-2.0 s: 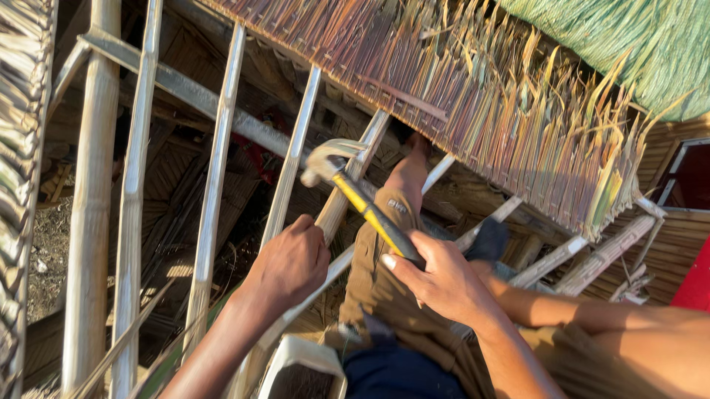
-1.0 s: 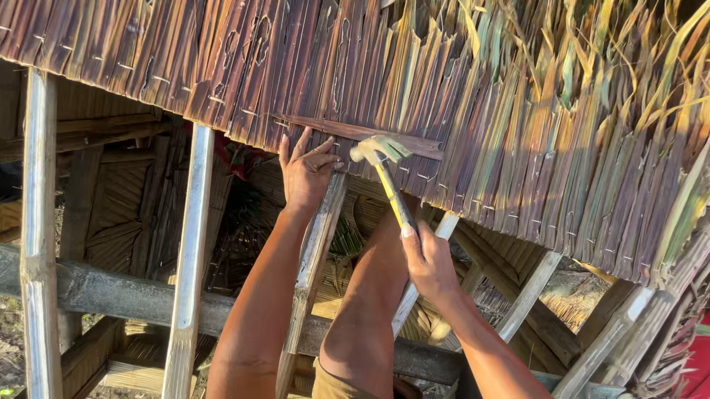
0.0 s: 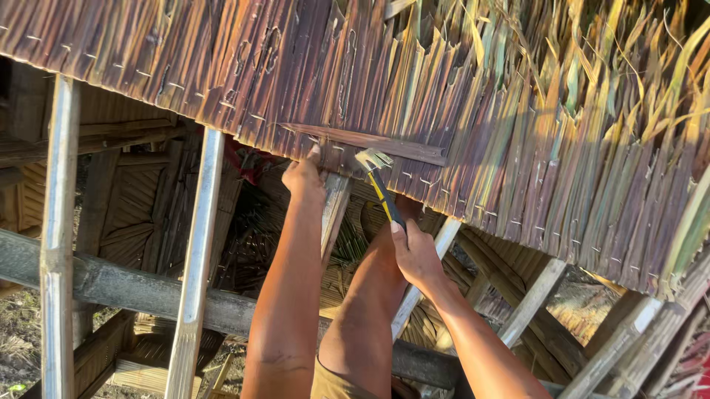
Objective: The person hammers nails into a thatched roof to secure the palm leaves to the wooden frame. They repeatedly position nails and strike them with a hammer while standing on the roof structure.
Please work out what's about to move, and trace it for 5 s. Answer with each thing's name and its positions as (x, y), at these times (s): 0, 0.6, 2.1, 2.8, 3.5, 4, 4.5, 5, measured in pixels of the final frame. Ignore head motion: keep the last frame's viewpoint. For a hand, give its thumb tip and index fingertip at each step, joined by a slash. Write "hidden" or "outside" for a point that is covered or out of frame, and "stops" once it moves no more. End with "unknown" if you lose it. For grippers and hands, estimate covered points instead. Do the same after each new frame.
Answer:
claw hammer with yellow and black handle: (385, 199) (391, 201) (386, 190) outside outside outside outside outside
left hand: (313, 146)/(309, 149) (316, 156)/(310, 159) (314, 154)/(307, 165) outside outside outside outside outside
right hand: (394, 224)/(402, 237) (405, 232)/(411, 246) (395, 210)/(405, 217) outside outside outside outside outside

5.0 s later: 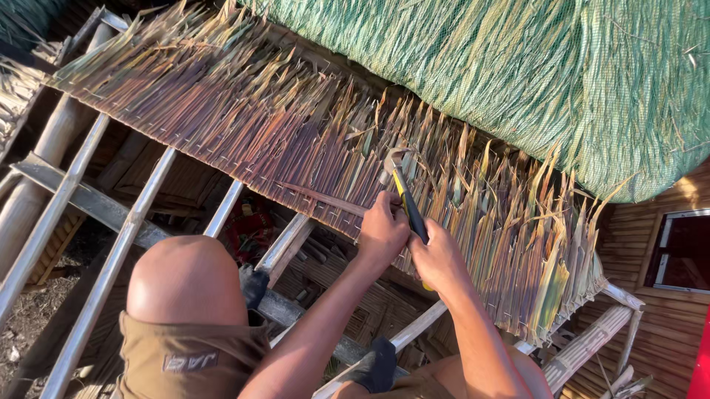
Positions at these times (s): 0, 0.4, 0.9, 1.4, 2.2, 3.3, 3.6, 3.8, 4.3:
claw hammer with yellow and black handle: (408, 206) (386, 187) (335, 197) (310, 208) (314, 222) stops
left hand: (398, 208)/(396, 200) (374, 191)/(378, 181) (327, 197)/(332, 187) (304, 206)/(311, 201) (318, 213)/(329, 216) stops
right hand: (413, 237)/(412, 237) (382, 221)/(389, 223) (318, 227)/(322, 226) (293, 244)/(305, 237) (292, 245)/(308, 251) (293, 243)/(313, 243) stops

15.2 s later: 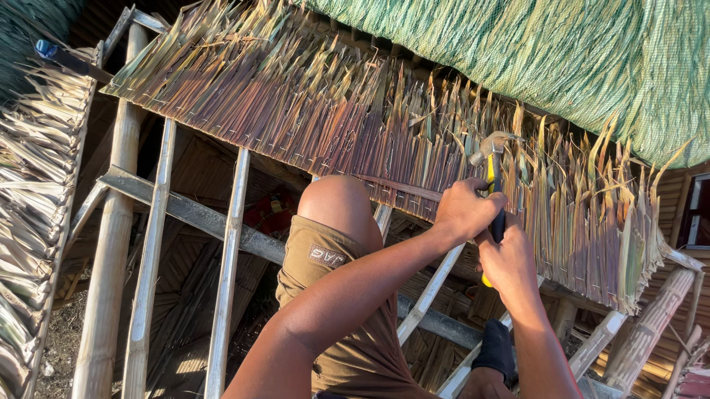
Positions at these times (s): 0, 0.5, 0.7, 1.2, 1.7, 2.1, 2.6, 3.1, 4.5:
claw hammer with yellow and black handle: (496, 199) (497, 198) (497, 200) (496, 199) (496, 199) (497, 197) (372, 239) outside (399, 207)
left hand: (500, 199)/(486, 194) (501, 199)/(490, 198) (503, 198)/(490, 196) (501, 197)/(490, 198) (503, 198)/(491, 197) (499, 193)/(488, 187) (360, 248)/(369, 233) outside (338, 205)/(339, 189)
right hand: (477, 226)/(486, 223) (480, 227)/(487, 225) (479, 228)/(487, 226) (479, 226)/(487, 223) (479, 226)/(487, 225) (481, 223)/(486, 219) (373, 298)/(373, 275) outside (407, 262)/(410, 254)

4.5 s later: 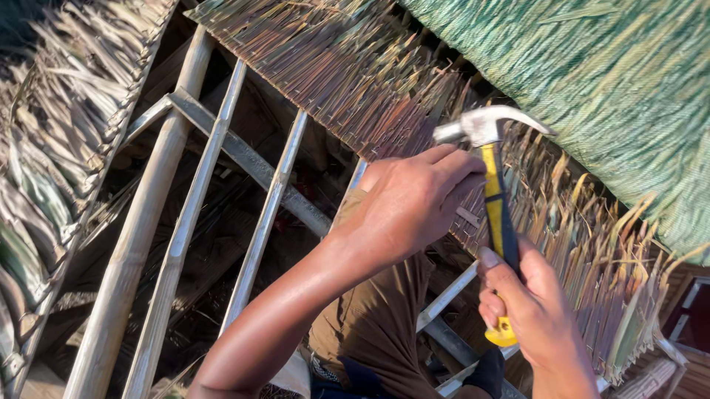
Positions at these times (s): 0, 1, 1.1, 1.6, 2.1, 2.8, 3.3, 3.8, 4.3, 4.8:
claw hammer with yellow and black handle: (496, 211) (285, 177) (278, 177) (307, 111) (346, 99) (356, 107) (337, 118) (346, 155) (408, 131) (383, 160)
left hand: (472, 189)/(476, 175) (254, 164)/(251, 159) (250, 170)/(246, 167) (294, 180)/(292, 176) (289, 175)/(289, 172) (292, 172)/(290, 172) (292, 171)/(290, 169) (304, 156)/(300, 153) (317, 70)/(322, 65) (354, 109)/(357, 105)
right hand: (490, 263)/(488, 257) (287, 206)/(300, 210) (283, 209)/(293, 210) (314, 135)/(321, 134) (353, 116)/(351, 114) (363, 124)/(364, 128) (343, 133)/(345, 138) (347, 169)/(351, 176) (410, 145)/(407, 155) (382, 165)/(375, 176)

